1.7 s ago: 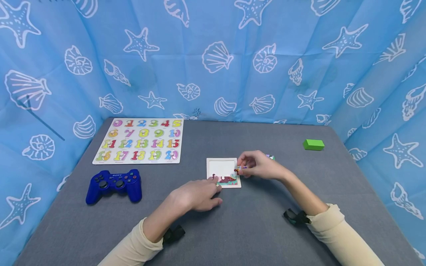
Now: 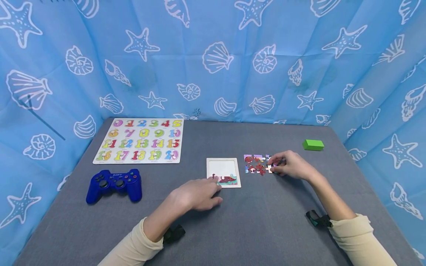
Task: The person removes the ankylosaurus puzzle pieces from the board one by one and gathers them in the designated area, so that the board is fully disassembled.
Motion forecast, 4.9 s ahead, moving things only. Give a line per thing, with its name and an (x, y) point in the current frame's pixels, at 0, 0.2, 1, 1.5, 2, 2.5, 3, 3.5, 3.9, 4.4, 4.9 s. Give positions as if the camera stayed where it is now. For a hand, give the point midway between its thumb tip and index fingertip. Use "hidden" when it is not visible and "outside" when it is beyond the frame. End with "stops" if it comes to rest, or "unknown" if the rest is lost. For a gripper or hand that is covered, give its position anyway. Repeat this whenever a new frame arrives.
teal and red corner jigsaw piece: (214, 177) (214, 177) (214, 177) (214, 177) (214, 177) (214, 177) (214, 179) (215, 179) (219, 176) (235, 175) (248, 178)
left hand: (226, 195) (226, 195) (225, 196) (224, 196) (224, 196) (231, 202) stops
right hand: (274, 168) (273, 169) (270, 169) (257, 169) (238, 171) (222, 174) (219, 177) (219, 177) (224, 170) (240, 170) (252, 173)

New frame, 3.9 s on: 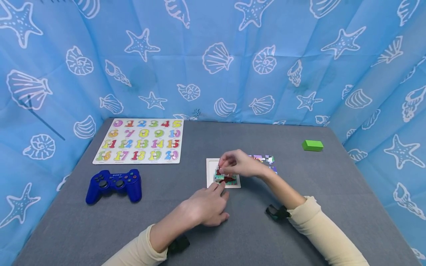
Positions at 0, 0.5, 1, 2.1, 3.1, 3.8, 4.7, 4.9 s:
teal and red corner jigsaw piece: (219, 176) (235, 175) (248, 178) (252, 181) stops
right hand: (224, 171) (240, 170) (252, 174) (256, 178) (240, 177) (235, 179) (225, 180) (225, 181)

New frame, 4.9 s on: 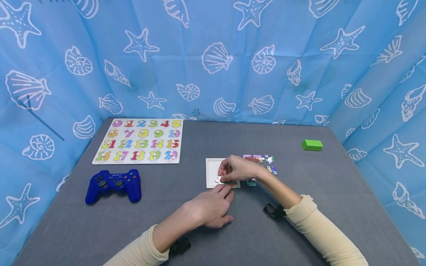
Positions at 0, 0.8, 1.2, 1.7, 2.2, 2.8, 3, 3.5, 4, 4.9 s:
red and teal edge jigsaw piece: (224, 180) (228, 177) (244, 175) (261, 179) (263, 181) stops
right hand: (225, 181) (231, 175) (247, 172) (264, 177) (265, 181) (264, 180) (261, 180) (245, 179) (237, 179) (238, 177)

